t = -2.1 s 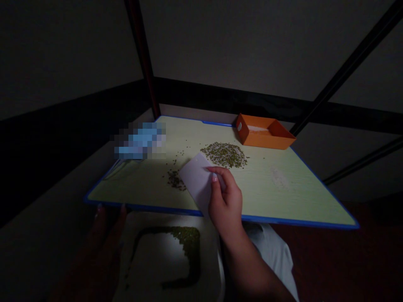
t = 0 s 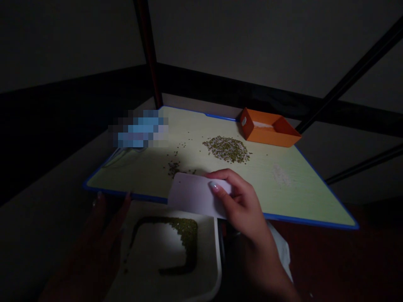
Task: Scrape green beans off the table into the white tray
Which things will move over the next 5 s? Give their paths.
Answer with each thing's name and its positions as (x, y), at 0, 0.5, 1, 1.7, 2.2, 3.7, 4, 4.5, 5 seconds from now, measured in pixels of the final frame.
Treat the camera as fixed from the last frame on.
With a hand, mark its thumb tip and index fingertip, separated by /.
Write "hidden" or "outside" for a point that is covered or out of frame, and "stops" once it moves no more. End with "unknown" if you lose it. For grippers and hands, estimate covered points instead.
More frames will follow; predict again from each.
white plastic scraper: (198, 195) (221, 179) (222, 178) (219, 179) (214, 182) (209, 182) (207, 181) (208, 180) (204, 181)
right hand: (211, 184)/(204, 180) (236, 169)/(232, 163) (235, 168)/(231, 163) (233, 168)/(229, 163) (226, 171)/(222, 166) (222, 172)/(217, 166) (221, 172)/(216, 167) (221, 171)/(217, 166) (219, 172)/(213, 166)

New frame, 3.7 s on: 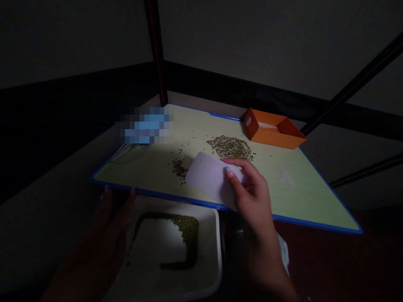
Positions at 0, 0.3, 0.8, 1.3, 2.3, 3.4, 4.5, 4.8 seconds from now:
white plastic scraper: (213, 180) (212, 178) (212, 178) (209, 179) (206, 187) (210, 179) (199, 187) (208, 179)
right hand: (226, 170)/(221, 164) (225, 170)/(221, 165) (226, 169)/(221, 164) (223, 170)/(218, 164) (222, 177)/(216, 172) (222, 170)/(217, 165) (214, 176)/(207, 171) (220, 169)/(216, 164)

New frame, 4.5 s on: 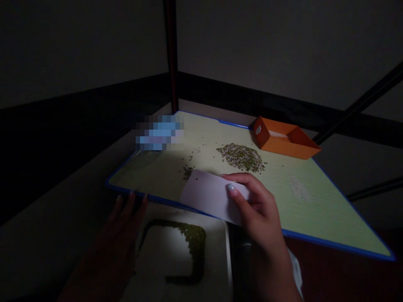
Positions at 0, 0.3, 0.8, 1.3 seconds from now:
white plastic scraper: (214, 196) (223, 188) (221, 187) (217, 188)
right hand: (229, 186)/(223, 180) (235, 178)/(231, 173) (234, 178)/(229, 173) (230, 179)/(224, 175)

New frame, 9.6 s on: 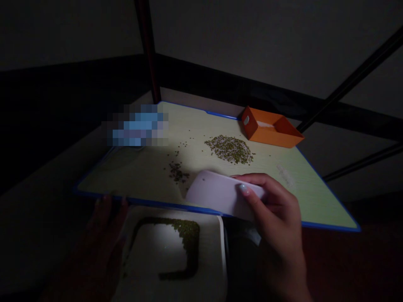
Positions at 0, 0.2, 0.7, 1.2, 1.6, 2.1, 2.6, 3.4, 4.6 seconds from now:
white plastic scraper: (224, 195) (230, 191) (230, 190) (232, 186) (230, 188) (227, 185) (223, 196) (223, 190) (222, 190)
right hand: (238, 187)/(235, 182) (243, 183)/(241, 179) (245, 181)/(244, 176) (246, 178)/(245, 172) (244, 180)/(243, 175) (241, 176)/(240, 173) (237, 186)/(235, 184) (237, 179)/(235, 176) (235, 180)/(234, 178)

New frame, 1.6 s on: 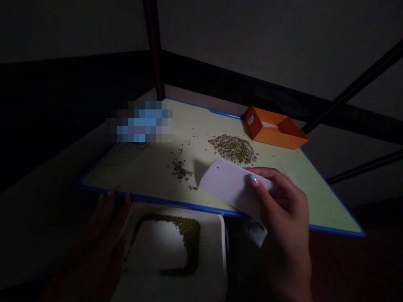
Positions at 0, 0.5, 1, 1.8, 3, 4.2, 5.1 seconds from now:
white plastic scraper: (234, 187) (231, 184) (227, 195) (227, 190) (226, 189) (216, 187) (217, 190)
right hand: (248, 180)/(248, 174) (245, 176)/(244, 172) (241, 185)/(240, 184) (241, 179)/(240, 176) (240, 179)/(239, 177) (230, 178)/(228, 177) (233, 184)/(228, 180)

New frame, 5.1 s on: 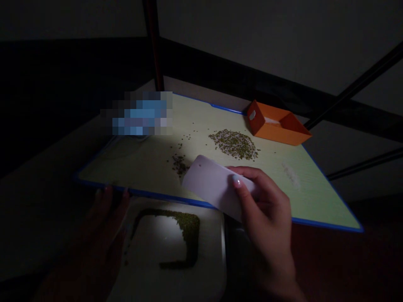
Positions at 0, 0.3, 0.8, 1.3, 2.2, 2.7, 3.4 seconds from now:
white plastic scraper: (218, 185) (228, 183) (230, 182) (227, 178) (211, 190) (216, 184) (230, 178)
right hand: (235, 180)/(230, 175) (244, 175)/(241, 171) (247, 172)/(244, 168) (243, 169)/(242, 165) (226, 180)/(223, 178) (233, 178)/(227, 173) (248, 168)/(246, 163)

